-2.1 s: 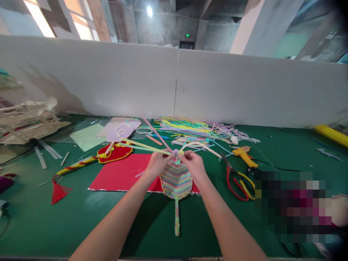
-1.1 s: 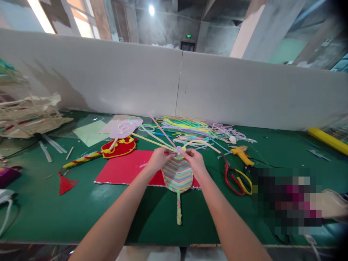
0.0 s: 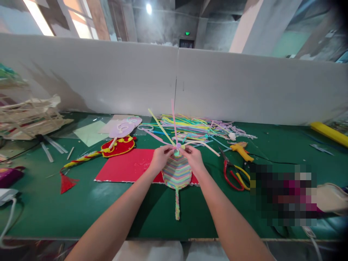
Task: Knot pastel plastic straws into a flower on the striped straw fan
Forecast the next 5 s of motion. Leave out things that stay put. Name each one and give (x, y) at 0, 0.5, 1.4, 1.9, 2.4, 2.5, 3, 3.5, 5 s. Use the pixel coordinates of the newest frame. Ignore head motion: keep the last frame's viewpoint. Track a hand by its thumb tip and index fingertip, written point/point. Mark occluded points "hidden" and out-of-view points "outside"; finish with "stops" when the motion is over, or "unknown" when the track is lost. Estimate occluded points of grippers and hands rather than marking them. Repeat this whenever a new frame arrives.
right hand: (179, 149)/(181, 150) (180, 149)/(182, 150) (179, 150)/(180, 150) (183, 146)/(180, 147) (183, 146)/(181, 148) (183, 146)/(182, 147) (184, 146)/(185, 148) (180, 147)/(180, 144) (185, 144)/(184, 146)

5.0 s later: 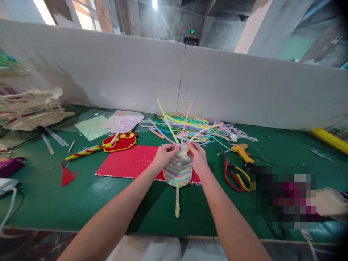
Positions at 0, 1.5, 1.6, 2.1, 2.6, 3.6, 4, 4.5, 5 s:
left hand: (181, 148)/(179, 150) (176, 145)/(175, 148) (176, 145)/(174, 148) (176, 145)/(175, 148) (175, 143)/(173, 146) (178, 147)/(174, 145) (175, 144)/(173, 144) (175, 147)/(175, 140) (175, 145)/(172, 146)
right hand: (188, 142)/(187, 144) (180, 147)/(179, 149) (180, 147)/(178, 147) (181, 149)/(179, 148) (182, 146)/(179, 147) (183, 146)/(182, 147) (181, 147)/(181, 147) (184, 146)/(184, 145) (181, 149)/(181, 148)

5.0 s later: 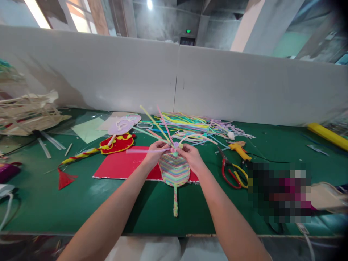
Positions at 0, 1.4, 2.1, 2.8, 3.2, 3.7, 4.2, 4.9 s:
left hand: (171, 145)/(169, 145) (178, 152)/(178, 145) (175, 147)/(174, 146) (175, 147)/(174, 144) (175, 147)/(174, 143) (175, 147)/(174, 146) (175, 147)/(174, 148) (172, 149)/(171, 147)
right hand: (178, 149)/(178, 148) (181, 145)/(184, 145) (179, 146)/(179, 148) (179, 148)/(178, 151) (178, 149)/(177, 150) (179, 148)/(178, 149) (177, 150)/(176, 150) (172, 158)/(168, 153)

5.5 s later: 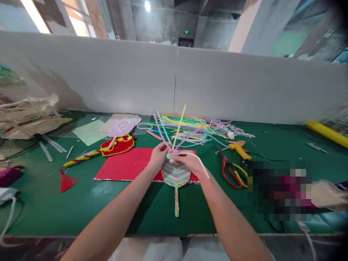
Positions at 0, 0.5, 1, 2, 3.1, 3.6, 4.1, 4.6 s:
pastel straw flower knot with long ends: (172, 153) (178, 149) (177, 149) (176, 150) (178, 149) (178, 148) (177, 149) (173, 156)
right hand: (173, 157)/(170, 151) (177, 152)/(176, 153) (177, 151)/(177, 153) (177, 152)/(174, 148) (178, 150)/(175, 149) (179, 149)/(176, 149) (178, 151)/(175, 147) (174, 157)/(170, 153)

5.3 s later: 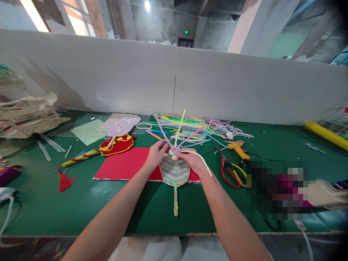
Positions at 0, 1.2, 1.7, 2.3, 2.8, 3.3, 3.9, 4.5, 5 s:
pastel straw flower knot with long ends: (174, 152) (178, 148) (176, 149) (176, 149) (177, 148) (176, 150) (179, 148) (178, 147) (181, 143)
left hand: (170, 144)/(172, 143) (175, 151)/(175, 149) (175, 151)/(173, 146) (176, 153)/(174, 148) (171, 149)/(173, 144) (172, 151)/(177, 147) (173, 148)/(177, 146) (173, 149)/(178, 147) (177, 146)/(181, 146)
right hand: (176, 153)/(173, 149) (178, 149)/(177, 150) (178, 149)/(178, 153) (177, 150)/(178, 154) (179, 149)/(177, 151) (177, 151)/(175, 151) (179, 149)/(175, 149) (179, 148)/(176, 147) (181, 142)/(178, 143)

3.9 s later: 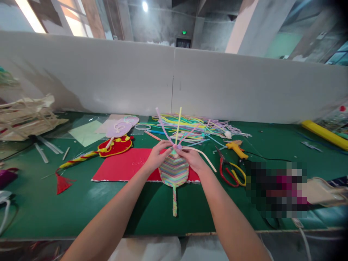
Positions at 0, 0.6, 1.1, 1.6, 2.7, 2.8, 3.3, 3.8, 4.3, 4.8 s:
pastel straw flower knot with long ends: (177, 149) (177, 148) (179, 143) (178, 120) (177, 124) stops
left hand: (172, 149)/(175, 147) (171, 150)/(176, 147) (175, 147)/(179, 146) (175, 124)/(179, 124) (176, 128)/(178, 128) (176, 128)/(177, 128) (175, 128)/(175, 129) (175, 124)/(175, 127) (173, 122)/(174, 125) (172, 123)/(173, 125)
right hand: (177, 150)/(173, 149) (177, 148)/(174, 147) (179, 142)/(176, 143) (179, 119)/(178, 123) (178, 121)/(177, 125) (177, 121)/(178, 126) (175, 121)/(178, 127) (175, 121)/(179, 127) (176, 122)/(177, 125) (177, 120)/(177, 123)

